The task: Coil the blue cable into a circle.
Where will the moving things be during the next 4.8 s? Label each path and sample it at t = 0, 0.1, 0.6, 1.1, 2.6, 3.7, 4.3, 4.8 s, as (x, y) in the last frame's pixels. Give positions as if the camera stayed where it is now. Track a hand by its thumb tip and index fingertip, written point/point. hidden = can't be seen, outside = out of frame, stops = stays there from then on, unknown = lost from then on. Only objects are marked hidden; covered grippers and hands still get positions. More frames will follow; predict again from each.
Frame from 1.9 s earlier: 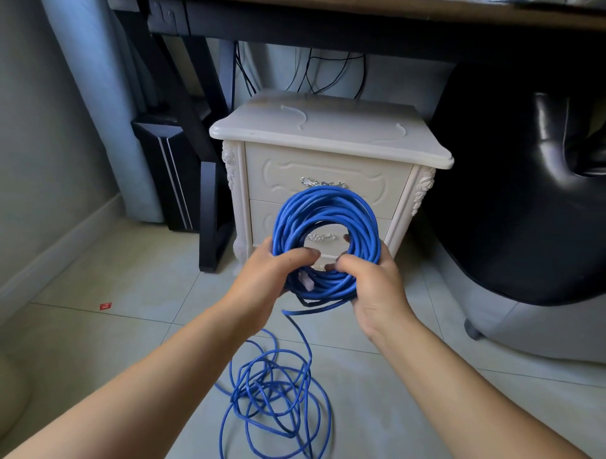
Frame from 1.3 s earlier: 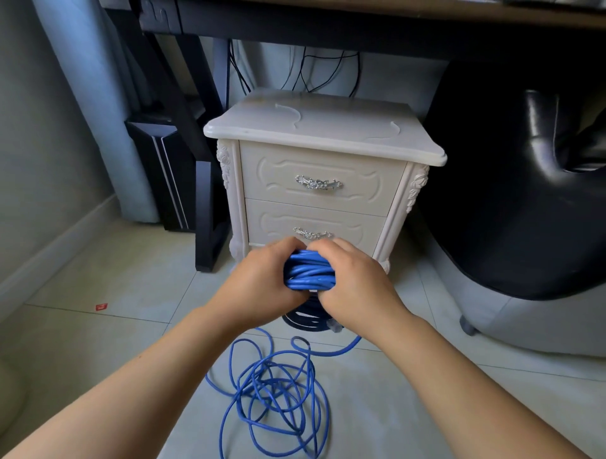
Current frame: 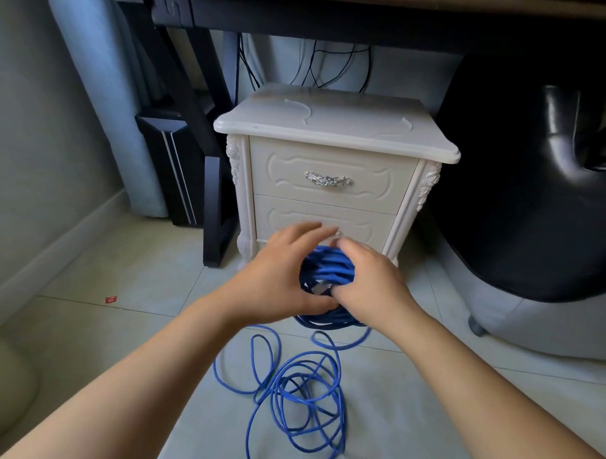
blue ethernet cable: (329, 279) (325, 280) (314, 271) (330, 247) (325, 229) (333, 268) (326, 231) (331, 267)
left hand: (335, 299)/(339, 223) (326, 294)/(335, 230) (293, 272)/(294, 255) (317, 269)/(317, 267) (303, 239)/(299, 243) (312, 259)/(313, 245) (317, 236)/(310, 234) (332, 278)/(327, 197)
right hand: (335, 286)/(324, 256) (331, 284)/(320, 252) (319, 288)/(336, 228) (333, 263)/(346, 241) (340, 236)/(341, 219) (334, 247)/(346, 201) (331, 247)/(344, 230) (342, 269)/(338, 232)

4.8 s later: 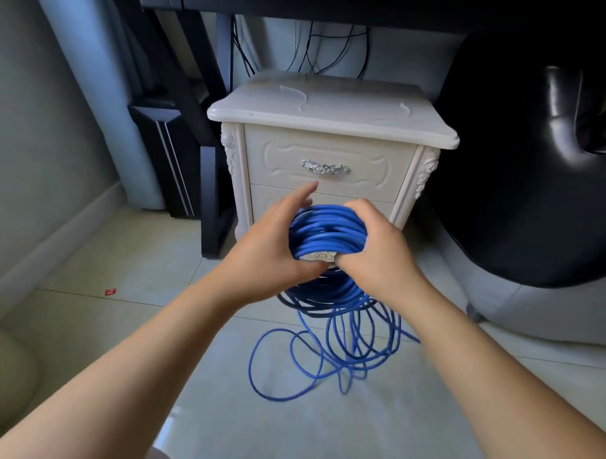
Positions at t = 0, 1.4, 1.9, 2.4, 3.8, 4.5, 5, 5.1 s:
blue ethernet cable: (327, 254) (326, 261) (324, 258) (334, 255) (379, 204) (363, 234) (334, 270) (332, 270)
left hand: (328, 265)/(322, 183) (321, 265)/(323, 191) (302, 245)/(308, 228) (333, 226)/(328, 221) (325, 251)/(330, 241) (288, 229)/(303, 212) (328, 264)/(330, 213) (324, 265)/(327, 212)
right hand: (338, 256)/(333, 219) (332, 260)/(326, 216) (342, 215)/(328, 219) (350, 249)/(350, 230) (390, 220)/(387, 207) (382, 243)/(387, 227) (356, 262)/(347, 241) (352, 265)/(342, 243)

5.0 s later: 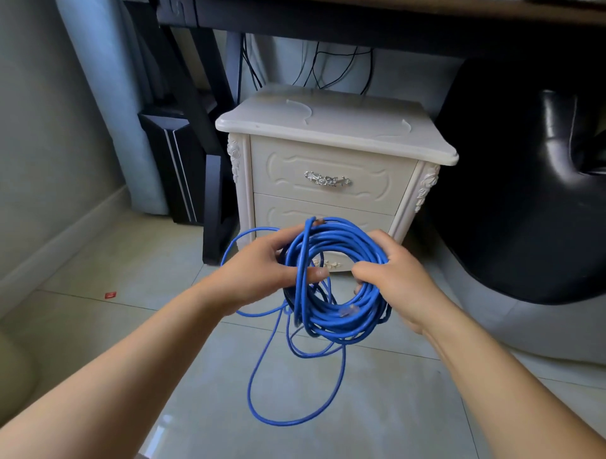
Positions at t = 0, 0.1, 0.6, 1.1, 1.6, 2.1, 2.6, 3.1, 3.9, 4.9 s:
blue ethernet cable: (334, 279) (333, 279) (323, 271) (315, 269) (281, 246) (298, 250) (288, 245) (313, 239) (320, 279) (327, 257)
left hand: (329, 274)/(332, 224) (324, 274)/(329, 223) (304, 259)/(322, 216) (297, 267)/(326, 220) (258, 242)/(278, 187) (271, 253)/(302, 200) (265, 238)/(277, 202) (298, 245)/(294, 224) (303, 257)/(306, 246) (317, 264)/(315, 203)
right hand: (356, 272)/(348, 252) (352, 275)/(343, 253) (336, 239)/(351, 220) (332, 243)/(341, 257) (377, 229)/(388, 230) (345, 216)/(309, 227) (335, 215)/(317, 219) (327, 251)/(332, 239) (316, 258)/(325, 218) (340, 263)/(337, 219)

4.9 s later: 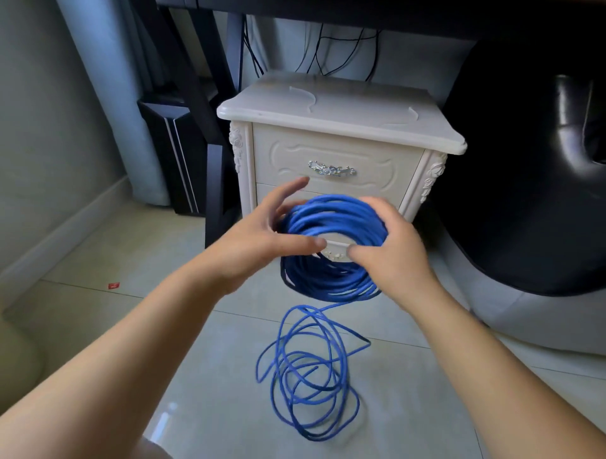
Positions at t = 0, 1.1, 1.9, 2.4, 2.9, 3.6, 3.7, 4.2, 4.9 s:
blue ethernet cable: (333, 248) (338, 225) (330, 248) (335, 227) (336, 266) (326, 241) (325, 235) (318, 218) (326, 265)
left hand: (324, 254)/(322, 192) (324, 229)/(317, 222) (311, 243)/(308, 215) (319, 225)/(306, 211) (335, 269)/(334, 212) (300, 236)/(295, 225) (297, 234)/(291, 224) (299, 228)/(294, 219) (323, 272)/(328, 245)
right hand: (346, 254)/(343, 209) (350, 245)/(359, 215) (332, 247)/(343, 197) (351, 241)/(356, 215) (351, 257)/(334, 213) (345, 232)/(342, 209) (341, 239)/(343, 206) (327, 243)/(340, 223) (335, 266)/(317, 232)

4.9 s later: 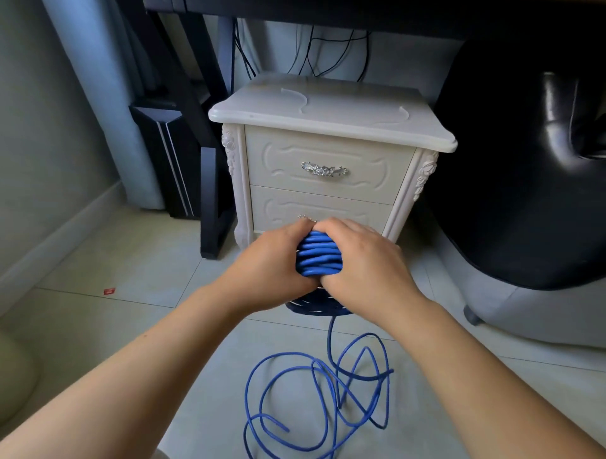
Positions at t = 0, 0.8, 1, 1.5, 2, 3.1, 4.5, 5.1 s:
blue ethernet cable: (319, 265) (309, 220) (324, 224) (322, 257) (318, 239) (324, 257) (326, 259) (313, 223)
left hand: (317, 272)/(320, 245) (290, 225)/(284, 213) (314, 241)/(306, 231) (320, 265)/(326, 207) (295, 237)/(291, 215) (313, 263)/(317, 221) (317, 261)/(321, 219) (291, 224)/(285, 211)
right hand: (328, 266)/(309, 232) (310, 248)/(329, 218) (336, 246)/(347, 215) (333, 257)/(315, 214) (328, 253)/(338, 211) (333, 261)/(327, 207) (332, 263)/(320, 214) (324, 243)/(334, 206)

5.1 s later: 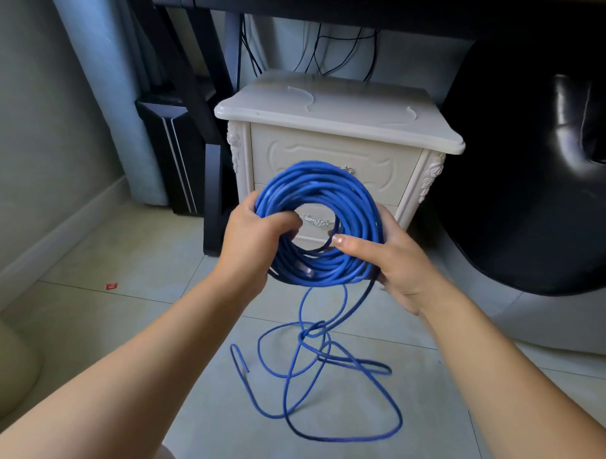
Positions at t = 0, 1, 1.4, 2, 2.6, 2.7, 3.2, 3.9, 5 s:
blue ethernet cable: (319, 223) (326, 260) (313, 216) (322, 249) (317, 233) (317, 232) (369, 206) (367, 233) (298, 269)
left hand: (297, 224)/(291, 211) (308, 250)/(308, 226) (288, 225)/(278, 210) (317, 250)/(310, 190) (299, 226)/(293, 207) (300, 226)/(293, 209) (316, 259)/(328, 267) (329, 230)/(329, 204) (283, 253)/(286, 233)
right hand: (330, 244)/(340, 206) (324, 258)/(335, 199) (320, 235)/(333, 202) (336, 258)/(324, 210) (324, 247)/(340, 205) (326, 244)/(340, 214) (378, 231)/(392, 220) (377, 250)/(390, 233) (339, 280)/(343, 249)

